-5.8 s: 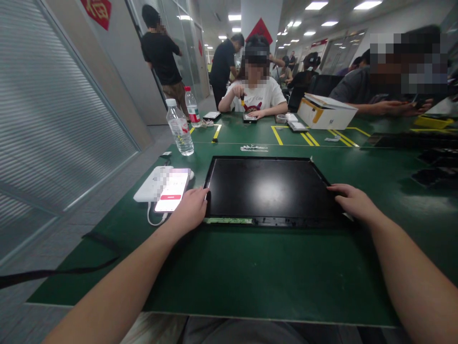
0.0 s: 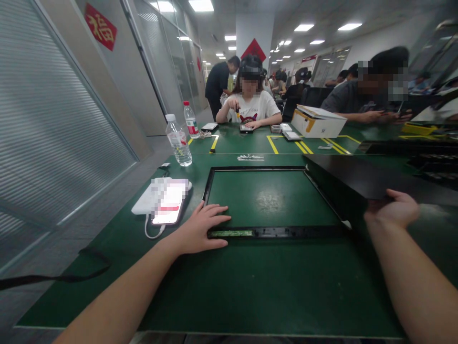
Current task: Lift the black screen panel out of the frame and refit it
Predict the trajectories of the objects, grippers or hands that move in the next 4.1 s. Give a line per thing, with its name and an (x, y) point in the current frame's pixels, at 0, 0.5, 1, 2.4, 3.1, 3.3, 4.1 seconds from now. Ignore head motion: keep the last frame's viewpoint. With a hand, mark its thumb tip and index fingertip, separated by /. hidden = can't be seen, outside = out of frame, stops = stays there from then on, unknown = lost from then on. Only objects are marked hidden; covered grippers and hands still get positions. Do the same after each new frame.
black screen panel: hidden hidden hidden (315, 177) (282, 189) (271, 190) (257, 183)
left hand: (225, 245)/(233, 220) (224, 244)/(231, 219) (225, 244)/(232, 219) (209, 194)/(207, 188) (204, 196)/(209, 188) (196, 194)/(200, 185) (195, 191)/(198, 179)

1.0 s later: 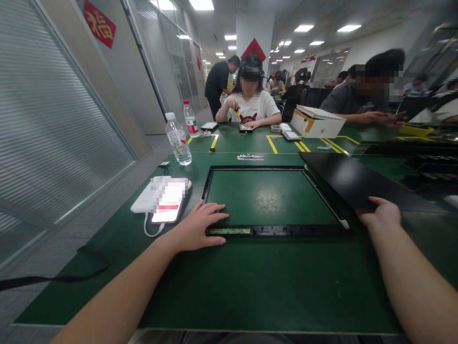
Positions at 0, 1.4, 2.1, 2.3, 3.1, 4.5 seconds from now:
black screen panel: hidden (313, 176) (281, 188) (271, 189) (256, 181) (258, 187)
left hand: (224, 242)/(231, 218) (209, 192)/(206, 187) (204, 195)/(209, 186) (196, 193)/(200, 184) (195, 189)/(198, 177) (201, 200)/(197, 186)

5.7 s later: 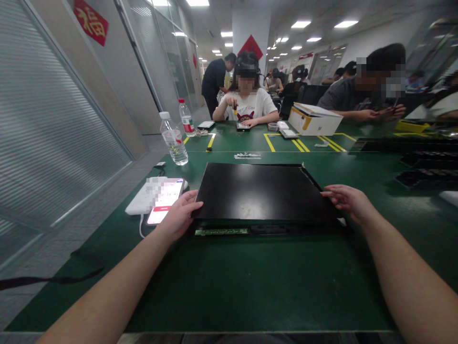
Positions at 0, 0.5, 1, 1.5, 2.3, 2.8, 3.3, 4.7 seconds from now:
right hand: (329, 191)/(326, 189) (325, 189)/(324, 190) (324, 192)/(322, 192) (321, 193)/(321, 193) (321, 194)/(319, 194) (321, 194)/(320, 193) (321, 193)/(320, 194) (324, 202)/(317, 197)

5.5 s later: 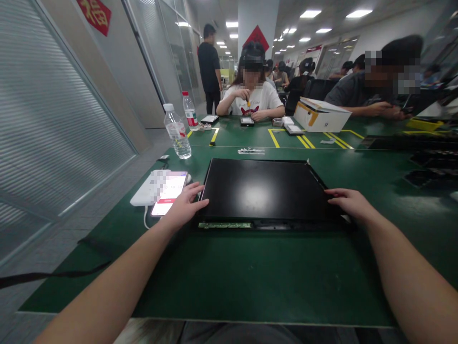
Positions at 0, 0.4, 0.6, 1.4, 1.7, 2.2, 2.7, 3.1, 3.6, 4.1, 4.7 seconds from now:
left hand: (209, 200)/(208, 188) (209, 203)/(208, 190) (209, 203)/(208, 192) (210, 206)/(210, 194) (210, 214)/(212, 197) (207, 218)/(213, 199) (207, 219)/(214, 200) (206, 218)/(214, 201) (207, 217)/(214, 202) (202, 201)/(208, 196) (202, 203)/(208, 196)

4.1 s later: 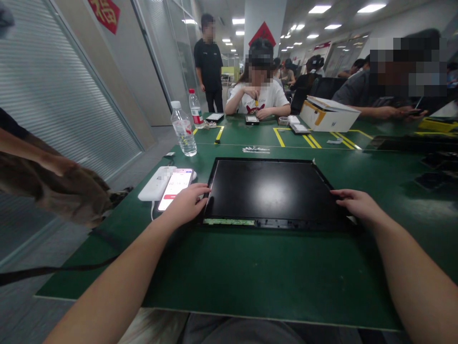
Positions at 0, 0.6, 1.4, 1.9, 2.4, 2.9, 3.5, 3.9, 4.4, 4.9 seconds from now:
right hand: (335, 201)/(328, 194) (335, 201)/(326, 194) (334, 219)/(327, 193) (333, 218)/(327, 193) (333, 220)/(328, 191) (332, 217)/(328, 190) (332, 201)/(326, 192) (338, 203)/(326, 192) stops

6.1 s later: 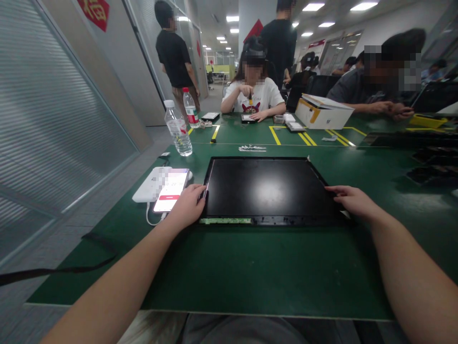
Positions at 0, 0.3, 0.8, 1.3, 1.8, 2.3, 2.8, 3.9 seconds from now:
left hand: (204, 197)/(208, 189) (204, 197)/(208, 189) (203, 196)/(204, 192) (201, 198)/(208, 191) (206, 193)/(206, 181) (210, 192)/(203, 181) (214, 197)/(206, 180) (216, 197)/(214, 180)
right hand: (333, 199)/(322, 190) (333, 200)/(323, 191) (331, 196)/(324, 190) (330, 195)/(324, 187) (330, 195)/(325, 189) (333, 188)/(332, 195) (334, 192)/(330, 191) (332, 188)/(332, 189)

